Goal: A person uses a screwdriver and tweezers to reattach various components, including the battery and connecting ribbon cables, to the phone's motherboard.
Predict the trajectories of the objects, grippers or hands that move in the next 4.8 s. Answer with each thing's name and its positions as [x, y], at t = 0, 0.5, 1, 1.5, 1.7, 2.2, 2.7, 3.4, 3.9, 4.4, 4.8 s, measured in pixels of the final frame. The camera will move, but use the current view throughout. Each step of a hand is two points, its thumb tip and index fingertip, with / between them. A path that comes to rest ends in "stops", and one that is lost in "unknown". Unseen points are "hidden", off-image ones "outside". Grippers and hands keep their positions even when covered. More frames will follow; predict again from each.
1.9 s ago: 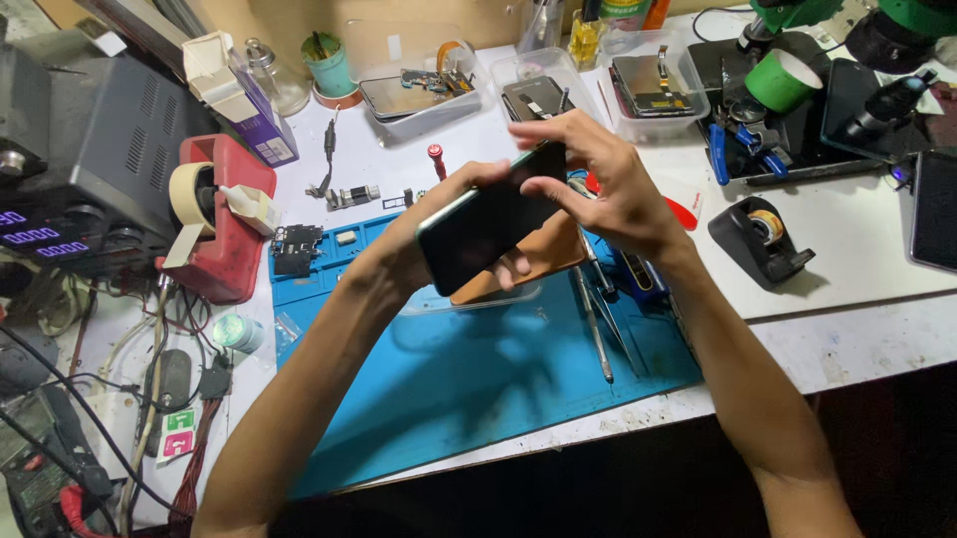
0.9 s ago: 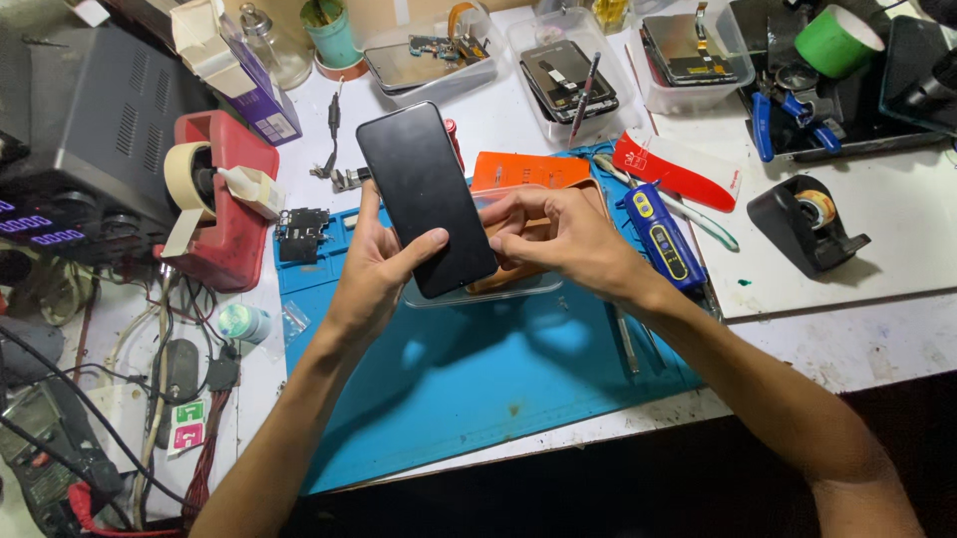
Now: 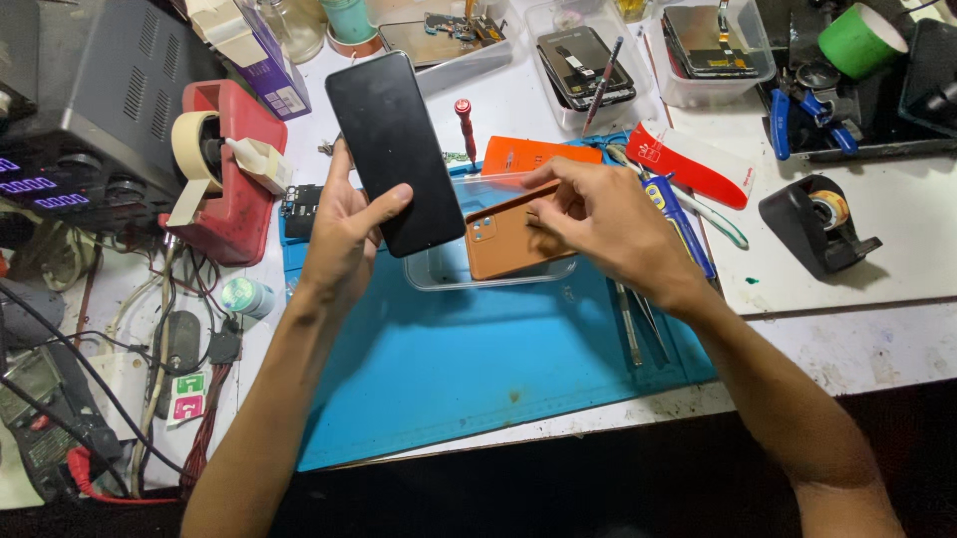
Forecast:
smartphone: [395, 152] [365, 143] [295, 138] [208, 138] [111, 142] [289, 179] [434, 217] [439, 224] [438, 225] [442, 231] [471, 244]
brown phone case: [516, 238] [525, 231] [495, 237] [431, 224] [378, 184] [356, 122] stops
clear plastic container: [486, 239] [486, 239] [482, 237] [405, 222] [357, 179] [349, 122] stops
left hand: [409, 190]/[369, 121] [361, 162]/[343, 123] [289, 163]/[276, 129] [176, 146]/[209, 111] [102, 160]/[157, 150] [232, 198]/[357, 154] [462, 220]/[440, 212] [473, 231]/[438, 224] [476, 225]/[436, 221] [438, 210]/[443, 225] [487, 225]/[472, 232]
right hand: [545, 219]/[523, 193] [589, 192]/[589, 188] [539, 192]/[543, 192] [503, 198]/[506, 203] [448, 186]/[457, 194] [430, 200]/[410, 160] [497, 270]/[468, 229] [483, 297]/[461, 248] [485, 289]/[465, 245] [479, 273]/[463, 238] [511, 210]/[504, 172]

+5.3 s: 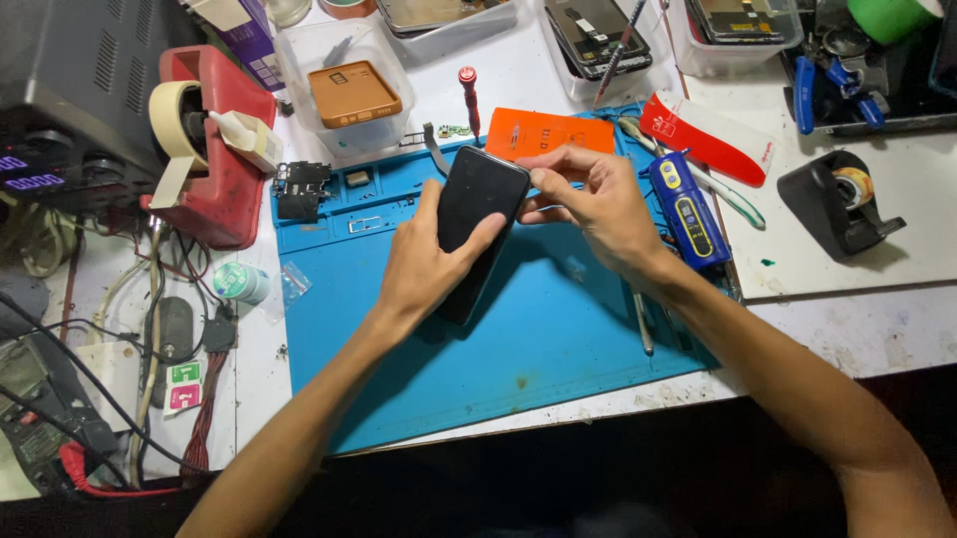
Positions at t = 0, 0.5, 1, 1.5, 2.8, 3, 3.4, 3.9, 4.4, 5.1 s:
smartphone: [476, 232] [453, 225] [449, 230] [451, 240] [453, 257] [462, 268] [488, 265] [443, 226] [449, 243] [477, 280]
left hand: [501, 225]/[462, 218] [487, 264]/[453, 170] [510, 259]/[457, 186] [519, 278]/[471, 204] [499, 319]/[483, 240] [506, 338]/[501, 250] [512, 345]/[510, 187] [444, 191]/[393, 140] [436, 185]/[431, 167] [492, 222]/[489, 205]
right hand: [528, 182]/[518, 168] [505, 238]/[479, 207] [508, 244]/[481, 218] [502, 237]/[499, 245] [529, 252]/[517, 247] [537, 269]/[521, 265] [554, 265]/[505, 251] [503, 282]/[469, 253] [487, 270]/[471, 249] [505, 210]/[489, 199]

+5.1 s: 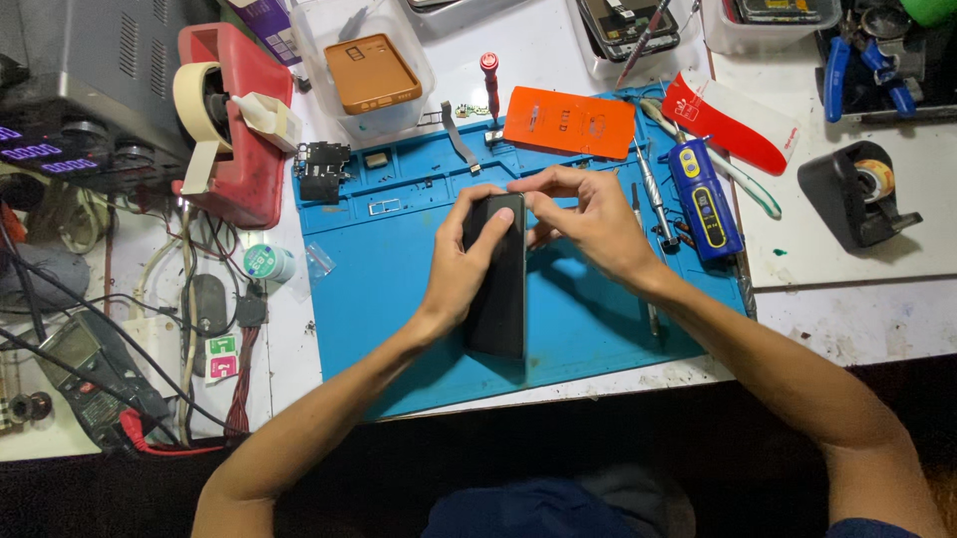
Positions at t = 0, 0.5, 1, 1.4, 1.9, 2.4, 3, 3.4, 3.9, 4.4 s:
smartphone: [496, 273] [454, 255] [442, 268] [442, 270] [465, 222] [472, 193] [470, 197] [481, 233] [487, 249] [485, 248]
green phone back cover: hidden [461, 256] [448, 269] [449, 271] [471, 222] [479, 188] [497, 176] [529, 121] [372, 63] [372, 63]
left hand: [512, 219]/[509, 201] [422, 178]/[456, 182] [403, 186]/[463, 190] [401, 188]/[461, 191] [432, 175]/[436, 149] [497, 226]/[440, 120] [494, 225]/[447, 113] [487, 259]/[483, 170] [484, 267]/[509, 213] [488, 250]/[491, 199]
right hand: [525, 207]/[509, 196] [479, 336]/[470, 257] [466, 360]/[457, 258] [468, 361]/[459, 258] [480, 326]/[477, 222] [494, 281]/[482, 196] [523, 258]/[501, 180] [586, 160]/[538, 125] [449, 118]/[426, 94] [661, 246]/[649, 229]

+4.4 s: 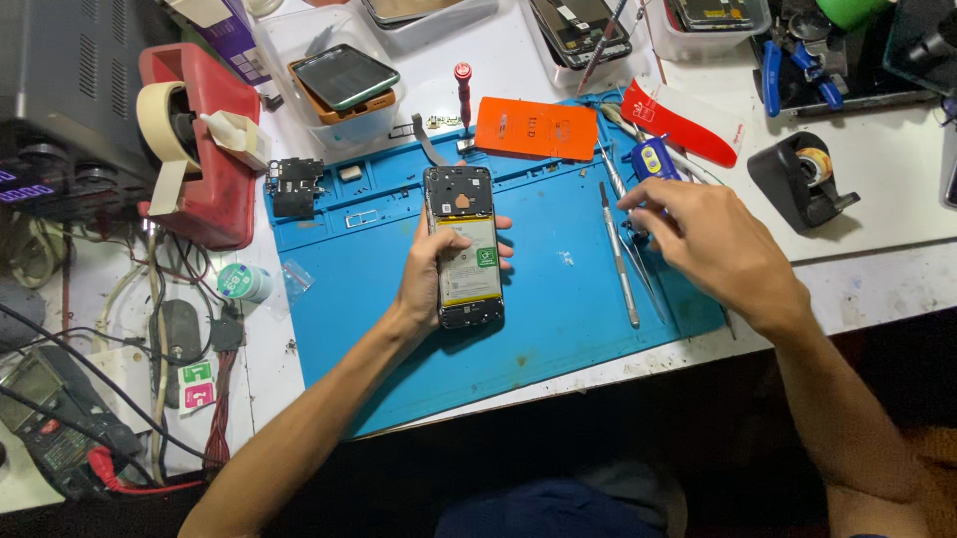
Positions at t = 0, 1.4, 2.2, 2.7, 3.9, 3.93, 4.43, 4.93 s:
silver precision screwdriver: [613, 172] [531, 192] [524, 191] [527, 195] [473, 149] [462, 137] hidden hidden
left hand: [469, 248]/[468, 200] [467, 261]/[458, 170] [468, 261]/[458, 172] [471, 261]/[462, 174] [470, 263]/[461, 177] [470, 259]/[462, 177] [464, 249]/[458, 172] [466, 226]/[450, 168]
right hand: [633, 232]/[620, 217] [526, 213]/[520, 207] [514, 205]/[517, 210] [516, 205]/[538, 214] [495, 176]/[484, 158] [477, 161]/[474, 145] [343, 32]/[366, 43] [378, 57]/[362, 32]

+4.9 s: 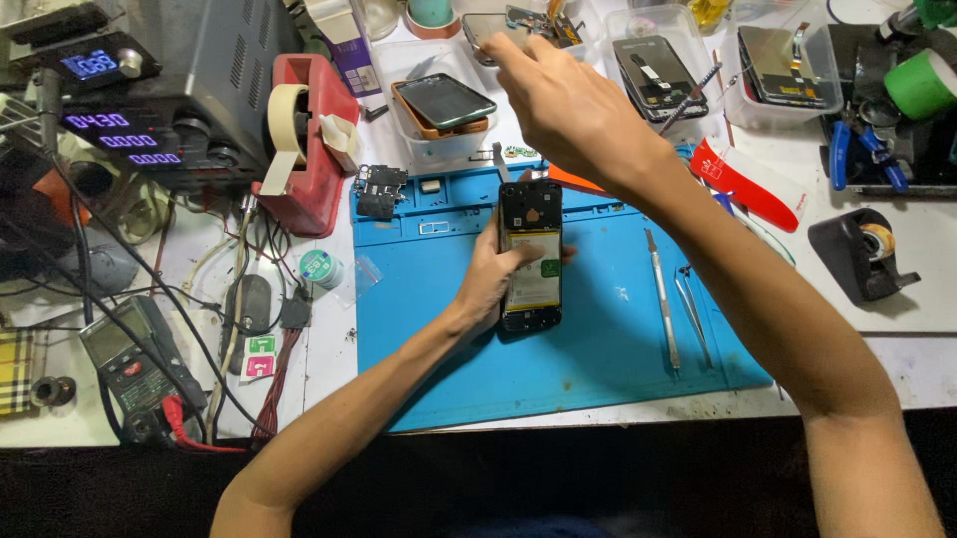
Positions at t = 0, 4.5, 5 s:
smartphone: [531, 257] [568, 307] [555, 289]
left hand: [545, 251]/[535, 197] [587, 306]/[559, 260] [568, 300]/[552, 253]

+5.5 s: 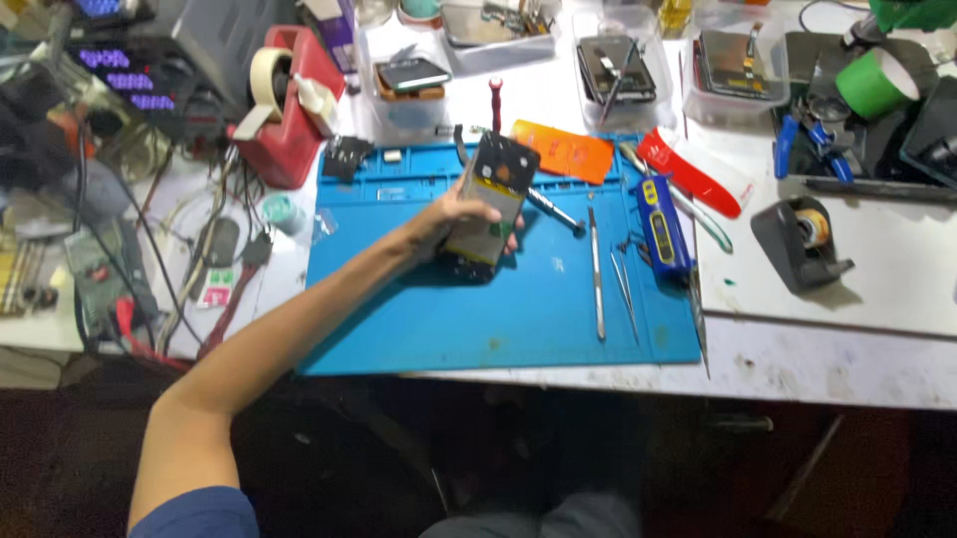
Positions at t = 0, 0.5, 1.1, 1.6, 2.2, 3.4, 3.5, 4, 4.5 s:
smartphone: [487, 206] [477, 196] [479, 190] [477, 197] [478, 197] [472, 190] stops
silver precision screwdriver: [556, 212] [544, 181] [552, 163] [543, 174] [547, 181] [549, 185] [547, 181] [456, 53] hidden
left hand: [497, 226]/[506, 174] [488, 208]/[491, 157] [483, 199]/[497, 151] [481, 211]/[500, 137] [482, 216]/[508, 138] [473, 206]/[490, 133] [467, 197]/[475, 123] [470, 198]/[477, 128] [469, 192]/[483, 127]
right hand: [889, 463]/[875, 493] [578, 236]/[577, 216] [550, 181]/[552, 178] [546, 186]/[544, 191] [551, 199]/[556, 191] [551, 209]/[537, 184] [550, 203]/[536, 179] [486, 76]/[476, 72] outside

